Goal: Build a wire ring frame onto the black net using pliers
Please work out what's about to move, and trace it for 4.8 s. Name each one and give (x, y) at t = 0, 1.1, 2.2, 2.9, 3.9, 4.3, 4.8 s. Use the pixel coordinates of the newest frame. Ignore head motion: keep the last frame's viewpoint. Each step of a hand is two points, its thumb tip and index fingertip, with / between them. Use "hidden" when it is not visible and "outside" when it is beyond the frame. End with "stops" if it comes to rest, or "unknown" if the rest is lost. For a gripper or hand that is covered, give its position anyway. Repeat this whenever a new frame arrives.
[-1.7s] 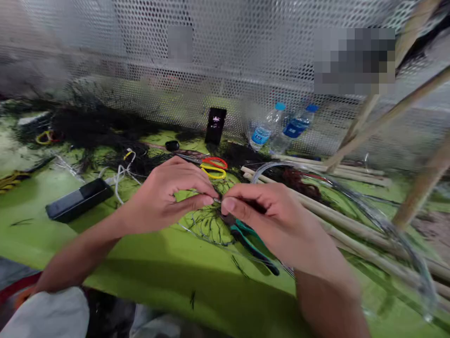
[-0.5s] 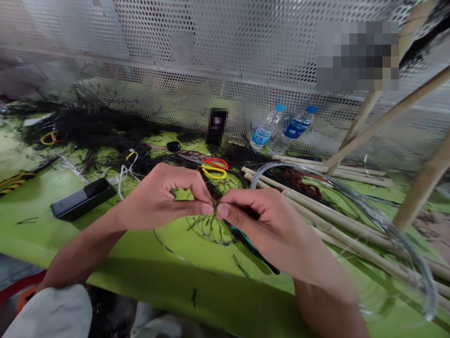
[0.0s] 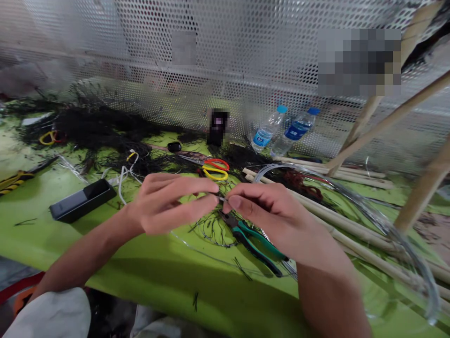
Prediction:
silver wire ring: (221, 199) (215, 203) (215, 201) (220, 204) (213, 209) (211, 195) (114, 189)
left hand: (210, 202)/(214, 202) (218, 202)/(215, 206) (217, 201)/(207, 209) (202, 207)/(213, 212) (219, 207)/(210, 209) (203, 193)/(197, 199) (193, 177)/(143, 186)
right hand: (221, 197)/(230, 218) (219, 202)/(223, 224) (220, 198)/(229, 220) (216, 201)/(232, 226) (214, 207)/(222, 229) (281, 181)/(273, 165) (291, 264)/(264, 236)

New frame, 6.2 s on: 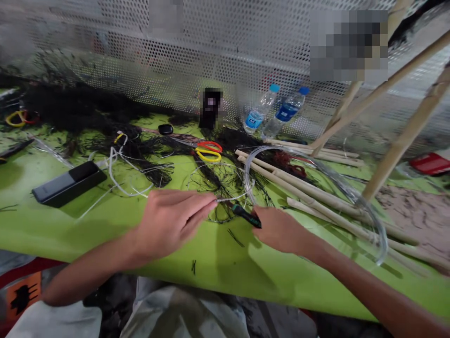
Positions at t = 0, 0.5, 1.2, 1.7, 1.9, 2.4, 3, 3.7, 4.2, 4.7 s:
silver wire ring: (219, 200) (214, 198) (164, 144) (159, 146) (158, 146) (169, 161) (173, 166) (187, 174) (199, 187) (206, 190)
green-handled pliers: (245, 215) (257, 247) (227, 224) (222, 220) (221, 220) (216, 221) (218, 223) stops
left hand: (215, 203)/(213, 204) (198, 198)/(205, 202) (177, 193)/(190, 200) (171, 197)/(178, 207) (181, 190)/(184, 202) (188, 191)/(191, 192) (188, 197)/(191, 196) (190, 204)/(196, 205) (197, 214)/(200, 227) (202, 220)/(197, 242)
right hand: (257, 227)/(254, 223) (260, 282)/(239, 254) (235, 253)/(223, 213) (230, 245)/(214, 215) (229, 245)/(214, 213) (221, 241)/(209, 214) (219, 244)/(207, 215) (219, 237)/(209, 210) (221, 235)/(214, 205) (217, 234)/(212, 208)

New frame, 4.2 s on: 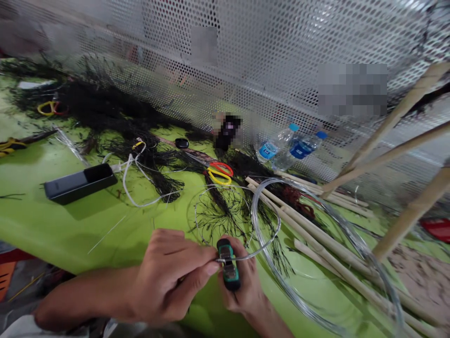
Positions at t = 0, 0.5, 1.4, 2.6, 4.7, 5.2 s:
silver wire ring: (218, 223) (225, 229) (238, 240) (249, 246) (327, 286) (313, 278)
green-handled pliers: (228, 263) (228, 262) (224, 261) (229, 254) (255, 251) (257, 251)
left hand: (215, 258)/(214, 271) (221, 268)/(210, 289) (220, 260)/(218, 277) (217, 243)/(223, 244) (272, 230)/(269, 229) (255, 227)/(268, 217)
right hand: (223, 270)/(223, 238) (219, 268)/(220, 240) (219, 269)/(221, 239) (221, 260)/(222, 236) (242, 258)/(253, 226) (242, 256)/(257, 228)

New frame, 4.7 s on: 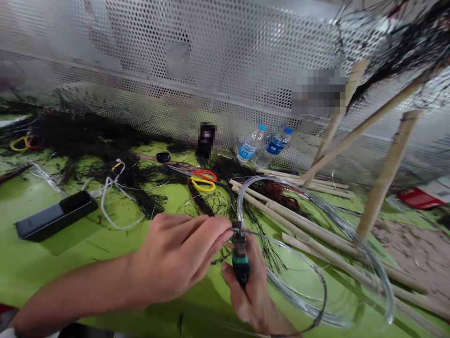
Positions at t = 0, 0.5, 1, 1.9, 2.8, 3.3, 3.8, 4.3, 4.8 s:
silver wire ring: (271, 277) (264, 270) (263, 270) (236, 249) (228, 221) (209, 214) (216, 218) (209, 225) (203, 243)
green-handled pliers: (240, 253) (240, 253) (240, 253) (233, 228) (248, 222) (249, 225) stops
left hand: (225, 232)/(227, 231) (216, 232)/(228, 219) (215, 234)/(231, 223) (218, 202)/(215, 206) (192, 172)/(203, 180) (160, 186)/(162, 188) (174, 199)/(177, 201) (167, 206)/(169, 197) (174, 225)/(155, 236)
right hand: (228, 264)/(231, 229) (226, 261)/(234, 231) (226, 259)/(234, 228) (229, 239)/(228, 216) (256, 219)/(244, 210) (258, 237)/(253, 243) (259, 213)/(259, 219) (247, 215)/(245, 220) (231, 221)/(229, 219)

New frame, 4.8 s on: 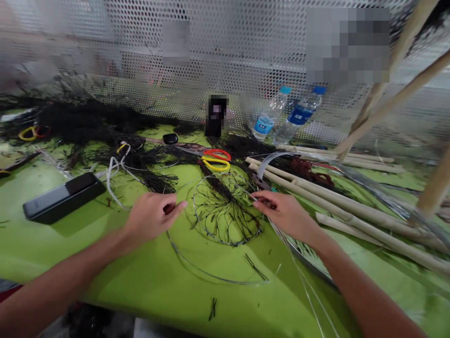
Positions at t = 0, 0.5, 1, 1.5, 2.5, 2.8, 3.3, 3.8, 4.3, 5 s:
short straight wire piece: hidden hidden hidden hidden hidden hidden hidden (306, 161) (325, 162) outside
left hand: (187, 206)/(167, 217) (197, 238)/(189, 239) (200, 239)/(205, 237) (192, 239)/(198, 243) (193, 244)/(195, 249) (195, 248)/(193, 255) (193, 246)/(190, 254) (192, 246)/(190, 252) (195, 247)/(191, 249) (195, 238)/(198, 237)
right hand: (253, 201)/(249, 199) (280, 195)/(292, 210) (295, 205)/(302, 216) unknown

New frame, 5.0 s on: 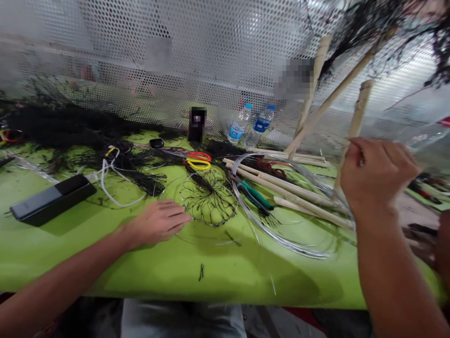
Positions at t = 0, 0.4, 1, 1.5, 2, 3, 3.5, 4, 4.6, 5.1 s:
silver wire ring: (210, 207) (210, 207) (210, 207) (210, 207) (205, 210) (202, 204) (199, 200) (188, 188) (199, 196) (202, 198)
short straight wire piece: (337, 140) (230, 157) (95, 188) (117, 208) (165, 212) (248, 239) (242, 246) (219, 205) (243, 213) (241, 219)
left hand: (187, 220)/(188, 220) (204, 171)/(212, 159) (87, 207)/(94, 216) (113, 209)/(124, 215) (176, 176)/(177, 178) (181, 228)/(184, 220) (185, 218)/(184, 219) (179, 225)/(169, 221) (189, 222)/(192, 221) (208, 222)/(208, 226)
right hand: (352, 145)/(347, 140) (255, 133)/(250, 131) (167, 170)/(164, 175) (158, 194)/(151, 187) (165, 183)/(162, 175) (224, 216)/(209, 211) (222, 225)/(211, 228) (224, 224)/(215, 219) (228, 213)/(223, 216) (221, 213)/(219, 212)

